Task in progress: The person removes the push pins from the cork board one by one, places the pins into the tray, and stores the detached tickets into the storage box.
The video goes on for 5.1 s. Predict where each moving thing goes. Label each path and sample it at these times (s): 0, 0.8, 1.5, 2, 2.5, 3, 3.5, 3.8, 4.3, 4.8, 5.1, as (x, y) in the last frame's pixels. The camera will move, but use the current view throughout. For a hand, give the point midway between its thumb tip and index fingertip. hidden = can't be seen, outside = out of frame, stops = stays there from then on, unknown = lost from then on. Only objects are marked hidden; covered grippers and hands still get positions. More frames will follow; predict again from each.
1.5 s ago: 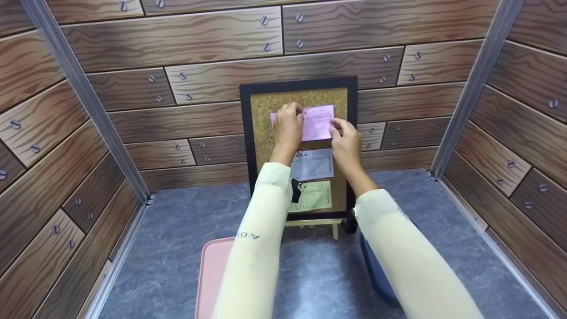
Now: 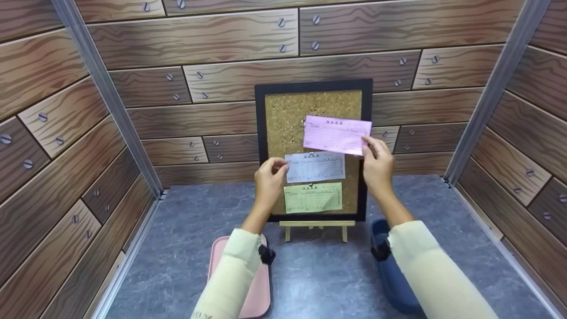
pink paper ticket: (337, 136) (369, 162) (405, 209) (416, 240) (419, 252) (413, 260) (411, 263) (407, 264) (399, 267) stops
left hand: (295, 168) (276, 205) (262, 238) (258, 260) (254, 268) (255, 274) (255, 275) (255, 275) (254, 268) (259, 247) (268, 233)
right hand: (369, 145) (402, 175) (435, 223) (447, 252) (446, 262) (438, 264) (432, 267) (426, 271) (427, 267) (416, 249) (406, 237)

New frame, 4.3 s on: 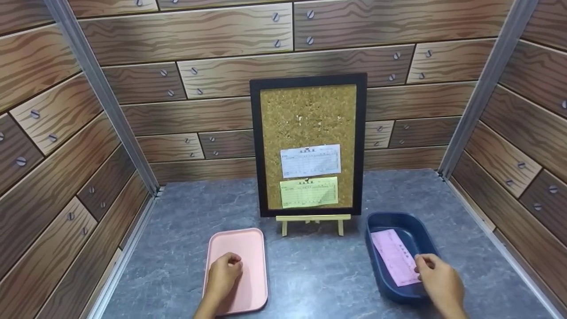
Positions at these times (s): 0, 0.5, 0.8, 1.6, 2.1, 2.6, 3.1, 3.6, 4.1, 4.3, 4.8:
left hand: (251, 263) (256, 241) (265, 227) (289, 189) (301, 174) (307, 162) (316, 155) stops
right hand: (421, 258) (411, 241) (401, 229) (372, 193) (360, 178) (352, 168) (347, 160) (342, 158) stops

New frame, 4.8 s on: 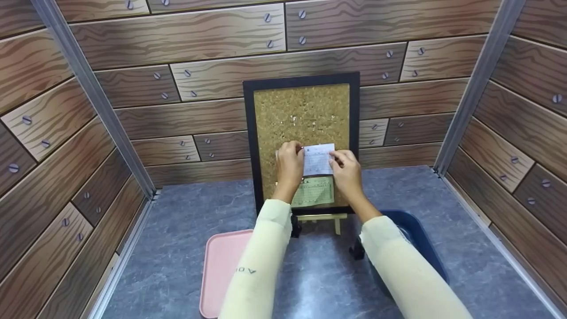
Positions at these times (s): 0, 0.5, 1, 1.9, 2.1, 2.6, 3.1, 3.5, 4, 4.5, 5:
pale blue paper ticket: (307, 160) (307, 161) (307, 161) (307, 162) (307, 162) (307, 161) (307, 163) (307, 163) (306, 167) (309, 172) (319, 178)
small metal push pin: (302, 147) (302, 148) (303, 148) (302, 148) (303, 147) (303, 148) (302, 149) (303, 153) (299, 162) hidden hidden
left hand: (310, 154) (311, 154) (311, 153) (311, 154) (311, 153) (312, 154) (310, 155) (310, 161) (306, 168) (297, 179) (284, 195)
right hand: (337, 161) (336, 162) (337, 162) (337, 163) (337, 162) (338, 162) (337, 163) (337, 164) (337, 167) (341, 173) (353, 180)

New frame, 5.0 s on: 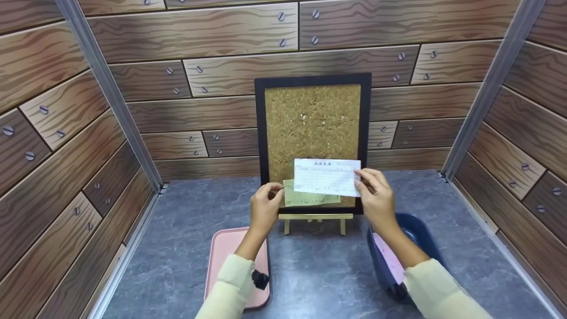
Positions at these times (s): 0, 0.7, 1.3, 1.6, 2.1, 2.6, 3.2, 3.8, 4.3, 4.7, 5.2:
pale blue paper ticket: (327, 177) (365, 199) (391, 217) (404, 229) (416, 243) (417, 246) (411, 252) (406, 260) stops
left hand: (291, 193) (269, 223) (252, 245) (250, 256) (246, 265) (244, 269) (245, 272) (246, 273) (248, 261) (255, 249) (271, 236)
right hand: (361, 180) (399, 205) (423, 225) (435, 237) (444, 250) (440, 250) (430, 257) (436, 259) (426, 247) (411, 235) (395, 224)

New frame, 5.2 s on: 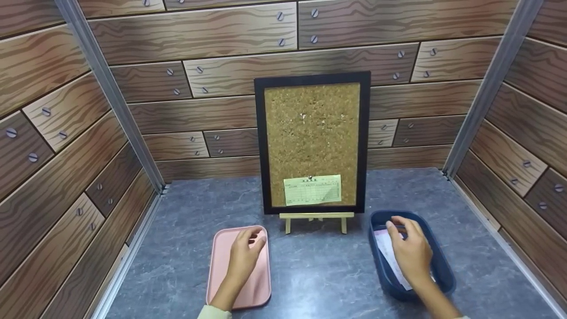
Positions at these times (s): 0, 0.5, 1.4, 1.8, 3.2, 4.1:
left hand: (272, 235) (288, 222) (302, 195) (310, 189) (318, 182) (318, 183)
right hand: (395, 222) (376, 213) (352, 196) (346, 189) stops

